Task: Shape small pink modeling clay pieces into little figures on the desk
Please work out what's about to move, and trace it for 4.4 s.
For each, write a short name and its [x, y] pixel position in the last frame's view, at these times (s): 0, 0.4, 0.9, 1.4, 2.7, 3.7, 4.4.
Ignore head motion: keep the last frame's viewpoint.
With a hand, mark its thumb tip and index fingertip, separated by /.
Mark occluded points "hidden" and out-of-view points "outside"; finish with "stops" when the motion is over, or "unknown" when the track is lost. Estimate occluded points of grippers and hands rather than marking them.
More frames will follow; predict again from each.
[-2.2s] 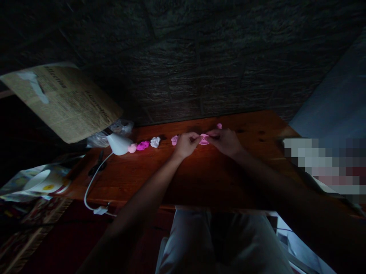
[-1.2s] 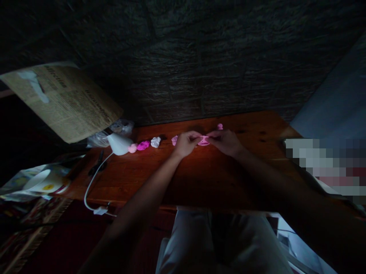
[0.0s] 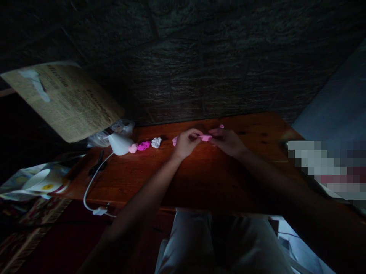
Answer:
left hand: [201, 139]/[203, 137] [200, 137]/[201, 130] [200, 133]/[202, 128] [202, 134]/[202, 128] [200, 134]/[200, 132] [205, 140]/[206, 141] [204, 141]/[206, 140]
right hand: [209, 140]/[205, 134] [212, 133]/[207, 129] [210, 136]/[202, 128] [204, 138]/[202, 132] [205, 135]/[203, 131] [210, 139]/[203, 141] [208, 139]/[204, 141]

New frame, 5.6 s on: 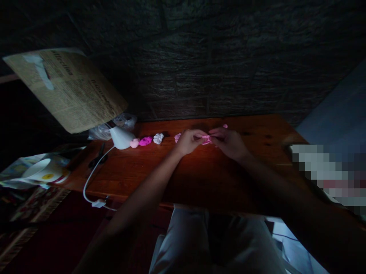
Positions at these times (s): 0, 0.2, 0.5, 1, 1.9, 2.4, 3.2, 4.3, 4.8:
flattened pink clay piece: [207, 139] [207, 139] [207, 139] [206, 141] [207, 137] [208, 136] [209, 129] [208, 136] [208, 135]
left hand: [208, 139]/[209, 138] [207, 138]/[208, 140] [206, 136]/[206, 139] [205, 141]/[207, 142] [204, 129]/[206, 136] [207, 135]/[208, 133] [209, 134]/[209, 127] [208, 136]/[209, 130] [208, 136]/[209, 132]
right hand: [210, 138]/[206, 135] [210, 138]/[207, 134] [210, 138]/[205, 136] [210, 139]/[205, 140] [212, 136]/[206, 134] [211, 135]/[209, 130] [210, 130]/[209, 134] [210, 133]/[207, 134] [209, 136]/[207, 133]

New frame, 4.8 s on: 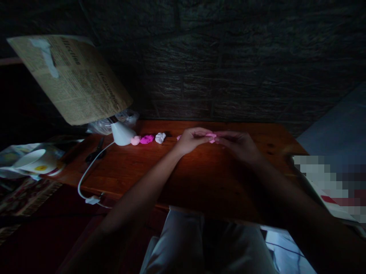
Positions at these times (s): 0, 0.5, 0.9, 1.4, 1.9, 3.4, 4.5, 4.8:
flattened pink clay piece: [212, 138] [213, 138] [212, 141] [212, 144] [210, 144] stops
left hand: [213, 140]/[213, 135] [213, 140]/[214, 135] [212, 140]/[214, 140] [214, 144]/[212, 142] [212, 140]/[211, 144] [211, 140]/[206, 147] stops
right hand: [214, 139]/[211, 137] [214, 140]/[211, 140] [213, 141]/[214, 138] [212, 142]/[216, 143] [212, 142]/[219, 141] [210, 145]/[211, 141] stops

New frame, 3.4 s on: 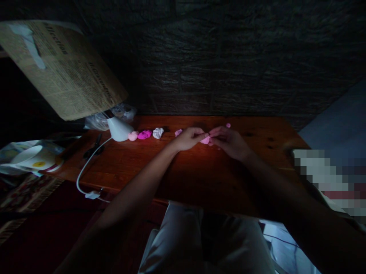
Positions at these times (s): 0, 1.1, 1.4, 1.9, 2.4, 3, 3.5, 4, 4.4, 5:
flattened pink clay piece: [206, 139] [208, 139] [207, 138] [206, 137] [206, 137] [208, 139] [209, 136] [210, 131] [211, 128] [211, 128]
left hand: [209, 135]/[205, 142] [209, 140]/[209, 142] [209, 139]/[207, 143] [209, 142]/[205, 143] [209, 141]/[206, 140] [206, 143]/[207, 142] [208, 140]/[209, 140] [207, 136]/[209, 134] [210, 132]/[206, 125] [209, 130]/[209, 131]
right hand: [208, 140]/[209, 135] [209, 138]/[210, 135] [208, 138]/[210, 135] [209, 138]/[210, 135] [209, 138]/[210, 135] [209, 143]/[208, 142] [210, 141]/[209, 141] [211, 134]/[207, 131] stops

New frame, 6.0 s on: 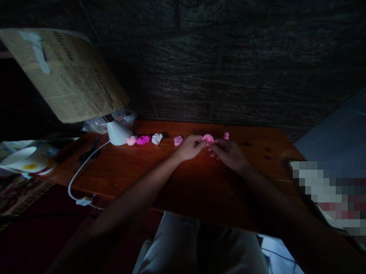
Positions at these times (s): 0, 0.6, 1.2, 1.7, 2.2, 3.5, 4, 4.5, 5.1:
flattened pink clay piece: [208, 140] [208, 141] [207, 142] [207, 142] [208, 142] [207, 138] [214, 138] [211, 136] [215, 137]
left hand: [207, 142]/[205, 150] [208, 142]/[209, 147] [207, 142]/[206, 144] [207, 141]/[207, 145] [209, 143]/[208, 144] [209, 139]/[208, 139] [211, 144]/[214, 133] [207, 141]/[211, 131] [213, 140]/[215, 133]
right hand: [207, 143]/[206, 149] [208, 143]/[205, 146] [206, 144]/[203, 143] [207, 145]/[204, 150] [209, 145]/[205, 147] [206, 145]/[206, 135] [214, 140]/[210, 134] [215, 137]/[215, 129] [217, 137]/[218, 128]

